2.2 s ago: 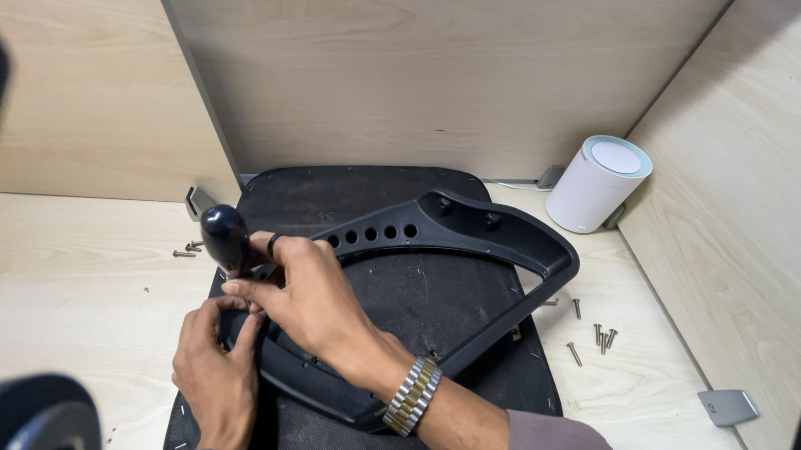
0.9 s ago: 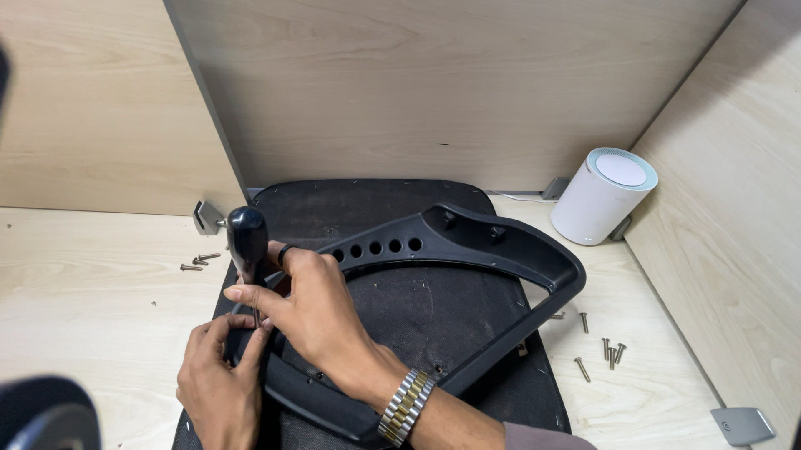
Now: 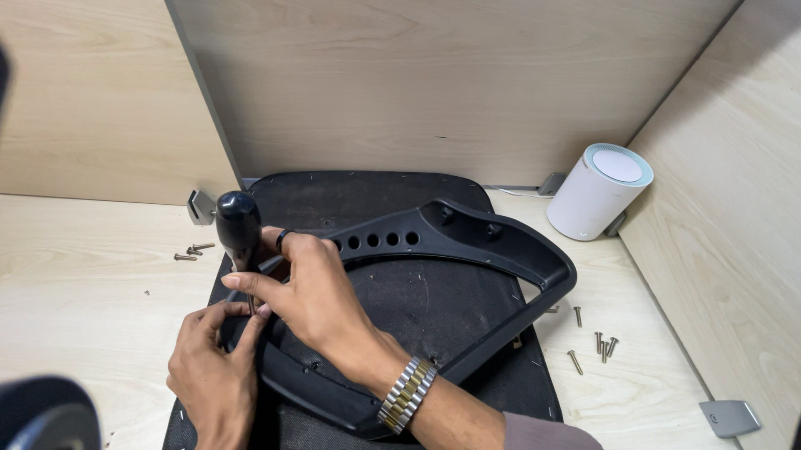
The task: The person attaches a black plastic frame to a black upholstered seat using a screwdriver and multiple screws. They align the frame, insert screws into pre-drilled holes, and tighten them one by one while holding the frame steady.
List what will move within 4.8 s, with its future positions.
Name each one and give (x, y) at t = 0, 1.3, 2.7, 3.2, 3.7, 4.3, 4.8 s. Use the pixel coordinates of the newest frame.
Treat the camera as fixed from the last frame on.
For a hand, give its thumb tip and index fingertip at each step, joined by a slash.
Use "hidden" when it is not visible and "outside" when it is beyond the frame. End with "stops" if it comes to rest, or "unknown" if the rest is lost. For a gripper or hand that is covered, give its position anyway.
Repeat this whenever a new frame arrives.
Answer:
black-handled screwdriver: (242, 244) (256, 243) (258, 247) (250, 252) (244, 249) (236, 252) (236, 245)
right hand: (231, 283)/(244, 263) (245, 274)/(245, 271) (236, 285)/(257, 274) (238, 282)/(252, 275) (235, 281)/(244, 276) (220, 287)/(241, 277) (216, 280)/(246, 253)

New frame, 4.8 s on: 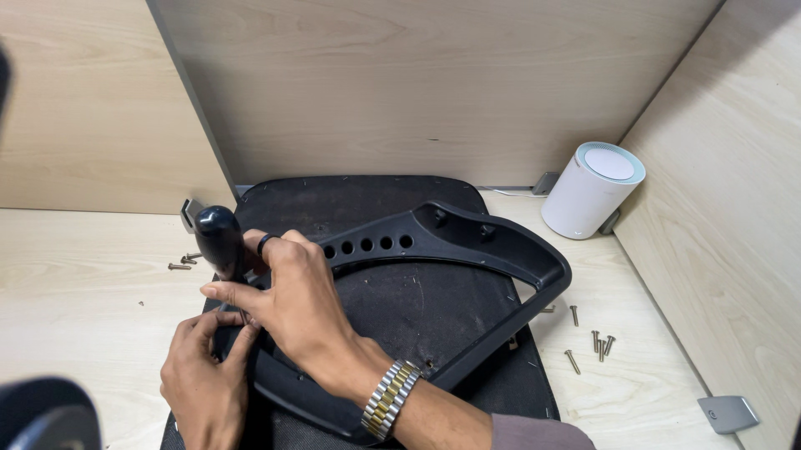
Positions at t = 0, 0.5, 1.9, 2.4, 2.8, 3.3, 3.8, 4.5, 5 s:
black-handled screwdriver: (225, 256) (238, 251) (247, 252) (254, 246) (269, 240) (260, 247) (251, 257) (229, 250) (236, 262)
left hand: (255, 327)/(238, 325) (256, 322)/(241, 322) (233, 324)/(226, 318) (239, 328)/(229, 319) (256, 341)/(227, 314) (260, 344)/(230, 312) (262, 344)/(232, 314) (257, 325)/(256, 335) (258, 327)/(254, 331)
right hand: (205, 294)/(236, 265) (216, 286)/(237, 277) (232, 291)/(238, 271) (227, 281)/(243, 267) (250, 274)/(251, 262) (237, 284)/(255, 268) (230, 296)/(251, 275) (224, 281)/(225, 259) (212, 293)/(238, 281)

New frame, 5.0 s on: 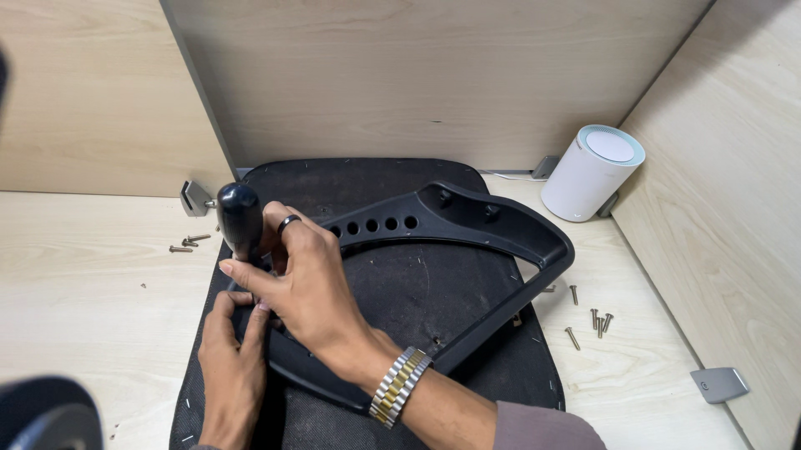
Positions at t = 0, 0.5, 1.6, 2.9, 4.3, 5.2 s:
black-handled screwdriver: (244, 236) (354, 218) (569, 276) (572, 277) (601, 255) (306, 305)
left hand: (262, 306)/(258, 310) (268, 298)/(264, 297) (272, 304)/(265, 295) (268, 307)/(262, 297) (231, 286)/(230, 264) (273, 335)/(234, 306)
right hand: (220, 266)/(246, 256) (322, 240)/(341, 251) (550, 285)/(565, 289) (555, 288)/(569, 286) (583, 260)/(592, 263) (299, 334)/(305, 329)

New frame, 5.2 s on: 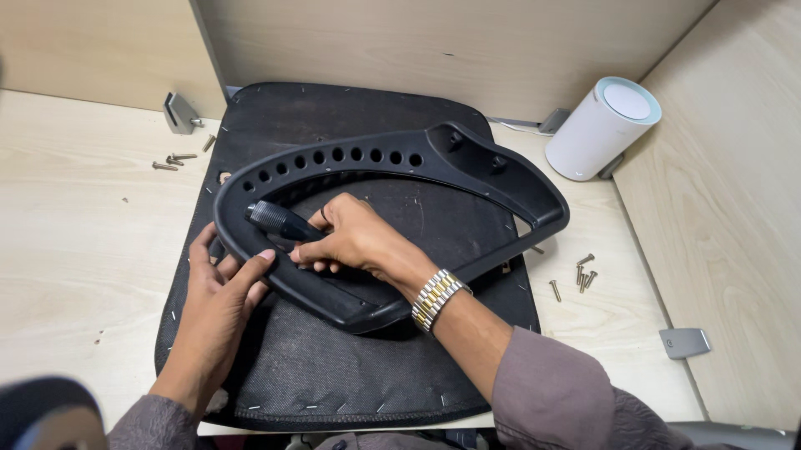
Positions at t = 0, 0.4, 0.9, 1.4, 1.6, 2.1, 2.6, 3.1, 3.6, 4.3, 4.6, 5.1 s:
black-handled screwdriver: (300, 230) (306, 233) (306, 237) (329, 231) (318, 245) (317, 253) (311, 200) (341, 135) (345, 170) (335, 167) (308, 110) (298, 182)
black plastic armrest frame: (427, 159) (424, 161) (424, 160) (426, 159) (420, 161) (417, 167) (430, 154) (438, 131) (464, 159) (461, 151) stops
left hand: (265, 256)/(223, 225) (265, 258)/(215, 229) (262, 258)/(212, 230) (261, 263)/(220, 239) (256, 279)/(219, 255) (259, 284)/(236, 265) (221, 183)/(255, 190) (285, 287)/(236, 251) (382, 291)/(346, 246) (340, 311)/(332, 280) (281, 293)/(272, 276) (286, 294)/(278, 275)
right hand: (292, 259)/(298, 255) (293, 258)/(300, 259) (293, 259)/(301, 261) (323, 256)/(324, 248) (321, 269)/(321, 260) (317, 273)/(318, 260) (295, 227)/(314, 233) (310, 158)/(335, 162) (322, 194)/(342, 189) (312, 182)/(323, 186) (287, 124)/(303, 138) (269, 201)/(297, 219)

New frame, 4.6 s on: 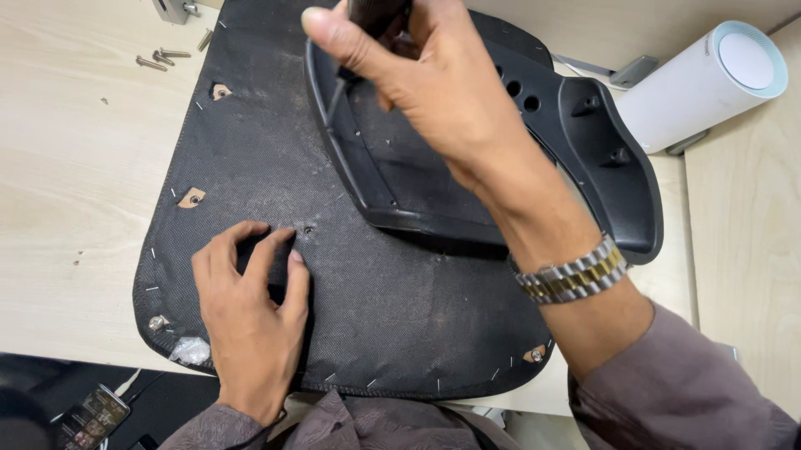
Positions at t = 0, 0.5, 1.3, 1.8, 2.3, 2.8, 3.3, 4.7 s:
black-handled screwdriver: (367, 22) (335, 129) (335, 133) (353, 172) (302, 172) (354, 177) (341, 179) (541, 216)
left hand: (297, 259)/(287, 235) (302, 261)/(295, 236) (303, 260)/(295, 237) (305, 264)/(295, 238) (304, 261)/(293, 236) (304, 262)/(296, 237) (304, 261)/(296, 238) (320, 238)/(316, 234)
right hand: (334, 42)/(350, 66) (294, 153)/(328, 178) (294, 163)/(336, 191) (311, 197)/(327, 204) (277, 207)/(301, 208) (319, 201)/(334, 196) (310, 211)/(322, 200) (527, 213)/(527, 184)

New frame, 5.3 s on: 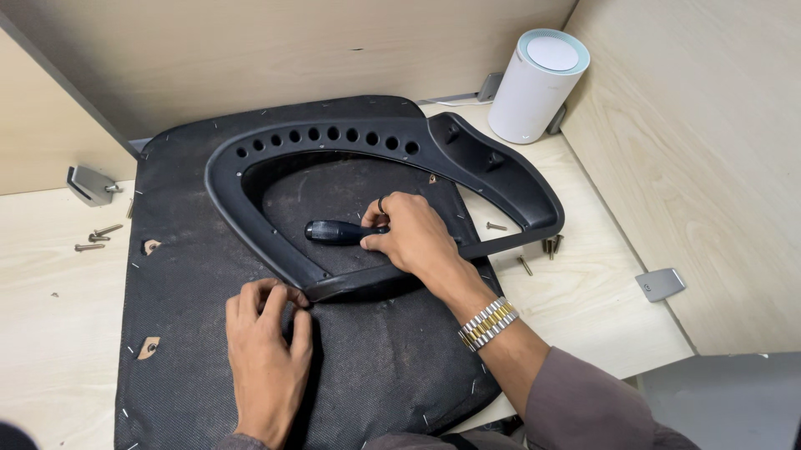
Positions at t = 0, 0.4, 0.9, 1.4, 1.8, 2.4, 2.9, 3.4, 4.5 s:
black-handled screwdriver: (358, 234) (363, 224) (593, 173) (602, 267) (611, 258) (514, 179) (501, 181) (510, 181) (502, 188)
black plastic armrest frame: (424, 149) (424, 149) (424, 149) (404, 139) (385, 171) (387, 173) (392, 174) (397, 170) (400, 167)
left hand: (303, 309)/(296, 303) (304, 310)/(296, 302) (338, 329)/(330, 323) (456, 258)/(456, 229) (359, 294)/(354, 272) (347, 301)/(346, 275) (354, 301)/(348, 273) (363, 300)/(350, 270) (360, 299)/(343, 270)
right hand: (366, 245)/(370, 229) (370, 231)/(375, 216) (593, 135)/(582, 150) (576, 262)/(566, 264) (588, 254)/(584, 252) (503, 195)/(514, 191) (497, 196)/(508, 189) (499, 201)/(506, 193) (499, 204)/(510, 204)

